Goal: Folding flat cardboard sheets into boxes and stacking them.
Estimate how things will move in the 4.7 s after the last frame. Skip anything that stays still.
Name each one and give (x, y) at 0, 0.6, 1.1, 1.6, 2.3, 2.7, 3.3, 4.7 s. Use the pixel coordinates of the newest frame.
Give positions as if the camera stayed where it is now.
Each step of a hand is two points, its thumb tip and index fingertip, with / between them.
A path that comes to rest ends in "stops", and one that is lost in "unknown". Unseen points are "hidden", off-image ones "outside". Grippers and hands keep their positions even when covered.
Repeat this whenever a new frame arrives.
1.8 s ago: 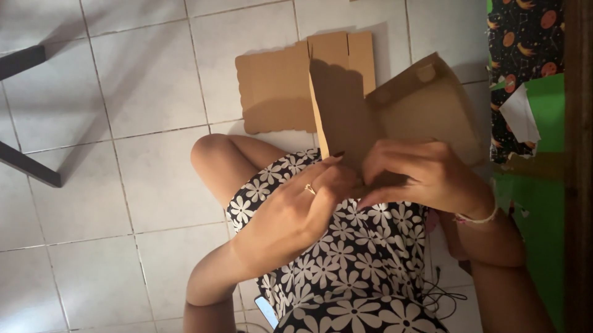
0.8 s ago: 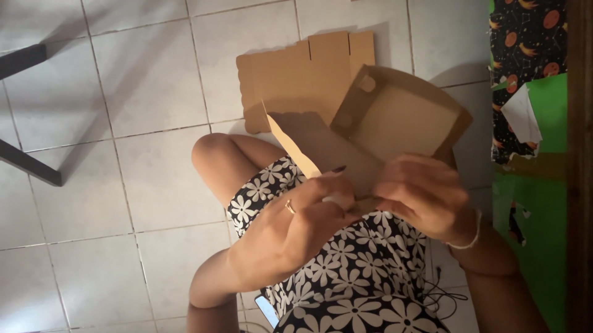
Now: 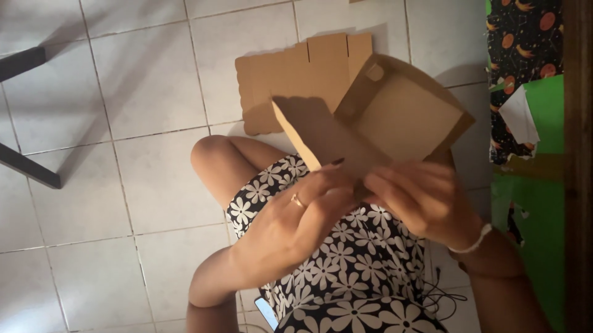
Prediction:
brown cardboard box with scalloped lid: (366, 128) (386, 68) (396, 53) (397, 73) (366, 82) (353, 88) (340, 163) (331, 178)
left hand: (344, 206)/(347, 191) (332, 126)/(349, 121) (329, 115)/(352, 110) (348, 119)/(346, 111) (343, 127)/(292, 60) (285, 83)/(298, 70) (290, 112)/(304, 102) (325, 114)/(319, 107)
right hand: (359, 198)/(371, 180) (350, 128)/(351, 128) (362, 114)/(367, 121) (360, 116)/(362, 119) (352, 114)/(347, 121) (313, 162)/(304, 143) (370, 125)/(359, 88) (377, 124)/(382, 122)

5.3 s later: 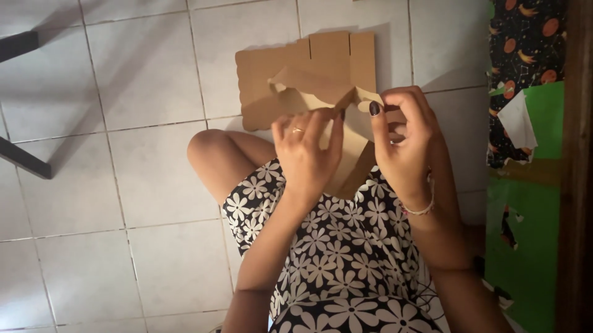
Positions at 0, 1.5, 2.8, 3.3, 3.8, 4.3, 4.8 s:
brown cardboard box with scalloped lid: (329, 130) (315, 94) (320, 115) (341, 135) (363, 121) (371, 106) (363, 111)
left hand: (338, 120)/(335, 118) (350, 119)/(347, 120) (343, 137)/(356, 121) (340, 142)/(305, 123) (322, 91)/(319, 55) (314, 71)/(321, 30) (338, 72)/(337, 43)
right hand: (376, 103)/(381, 107) (363, 116)/(371, 125) (371, 112)/(378, 88) (375, 104)/(379, 85) (366, 70)/(360, 49) (360, 52)/(371, 25) (367, 63)/(366, 56)

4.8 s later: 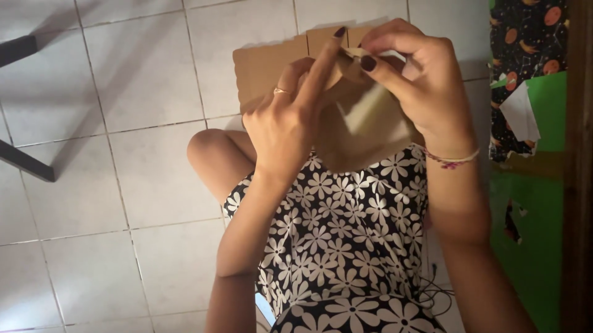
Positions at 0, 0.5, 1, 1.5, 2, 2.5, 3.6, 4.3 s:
brown cardboard box with scalloped lid: (357, 111) (361, 125) (362, 130) (352, 130) (359, 141) (346, 150) (341, 162) (354, 163)
left hand: (331, 72)/(328, 43) (349, 63)/(357, 35) (356, 66)/(366, 41) (344, 74)/(363, 84) (364, 96)/(365, 90) (361, 95)/(369, 94) (375, 109)/(370, 101) (362, 101)/(359, 95)
right hand: (360, 62)/(358, 55) (380, 61)/(383, 58) (382, 66)/(385, 68) (385, 83)/(389, 73) (394, 84)/(391, 81) (390, 92)/(392, 91) (391, 116)/(390, 111) (383, 104)/(383, 101)

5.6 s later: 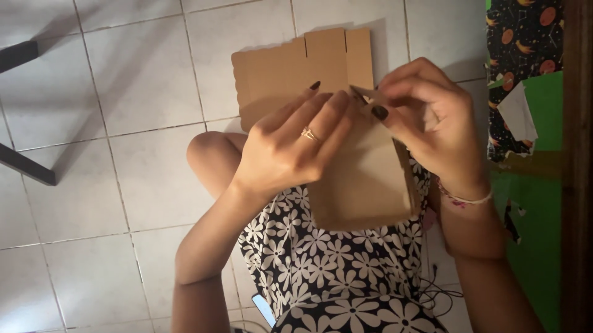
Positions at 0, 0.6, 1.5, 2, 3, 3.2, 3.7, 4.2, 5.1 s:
brown cardboard box with scalloped lid: (354, 162) (359, 179) (354, 164) (347, 134) (308, 122) (291, 127) (301, 101) (317, 81) (327, 100)
left hand: (343, 107)/(350, 108) (354, 108)/(349, 114) (339, 99)/(346, 99) (324, 76)/(335, 81) (346, 111)/(326, 102) (326, 108)/(330, 115) (332, 90)/(338, 98) (334, 60)/(337, 65) (345, 66)/(350, 74)
right hand: (376, 110)/(376, 99) (353, 146)/(379, 109) (376, 110)/(375, 89) (368, 83)/(373, 67) (358, 88)/(373, 63) (351, 102)/(359, 73) (356, 78)/(368, 79) (355, 46)/(359, 61) (362, 58)/(365, 63)

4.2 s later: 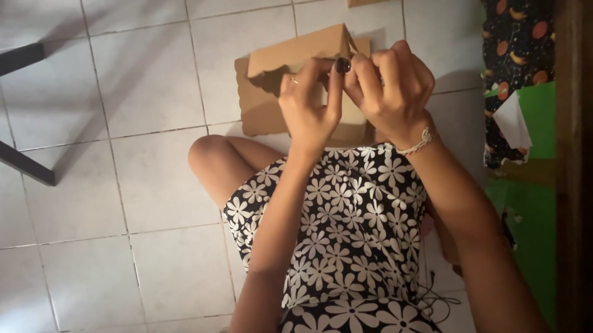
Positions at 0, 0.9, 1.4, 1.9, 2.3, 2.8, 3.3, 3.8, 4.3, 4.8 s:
brown cardboard box with scalloped lid: (320, 85) (329, 104) (338, 112) (331, 123) (342, 127) (344, 134) (350, 134) (345, 127) (363, 92) (365, 106)
left hand: (337, 66)/(340, 71) (347, 72)/(351, 80) (340, 115)/(337, 106) (287, 97)/(276, 58) (283, 100)/(287, 79) (299, 96)/(300, 84) (319, 88)/(306, 84) (312, 85)/(310, 71) (308, 140)/(273, 94) (338, 129)/(300, 100)
right hand: (357, 53)/(361, 68) (363, 65)/(366, 69) (383, 70)/(381, 73) (380, 54)/(397, 26) (390, 53)/(384, 47) (387, 72)/(381, 60) (408, 81)/(399, 72) (401, 83)/(399, 60) (442, 81)/(453, 51) (416, 118)/(431, 107)

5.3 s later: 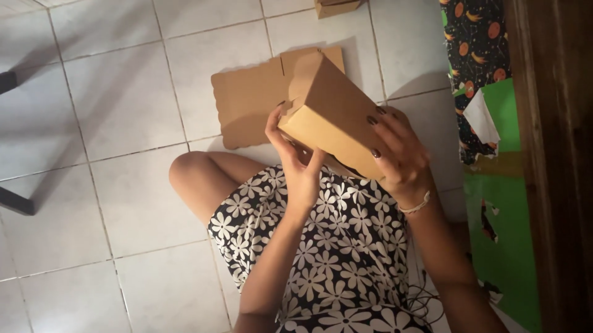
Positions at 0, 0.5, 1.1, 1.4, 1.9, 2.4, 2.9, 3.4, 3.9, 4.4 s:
brown cardboard box with scalloped lid: (338, 116) (328, 117) (321, 102) (317, 103) (317, 106) (363, 114) (344, 133) (330, 141) (327, 140) (319, 148)
left hand: (322, 145)/(281, 111) (289, 134)/(269, 97) (336, 156)/(286, 95) (330, 149)/(288, 92) (345, 165)/(304, 96) (325, 155)/(270, 114) (318, 164)/(278, 107) (307, 161)/(271, 112) (314, 155)/(278, 107) (310, 152)/(268, 109)
right hand: (376, 147)/(369, 146) (336, 194)/(349, 154) (335, 164)/(356, 106) (329, 163)/(348, 116) (320, 180)/(346, 96) (375, 142)/(338, 111) (372, 166)/(339, 124) (395, 167)/(366, 115) (384, 187)/(365, 122) (350, 201)/(349, 123)

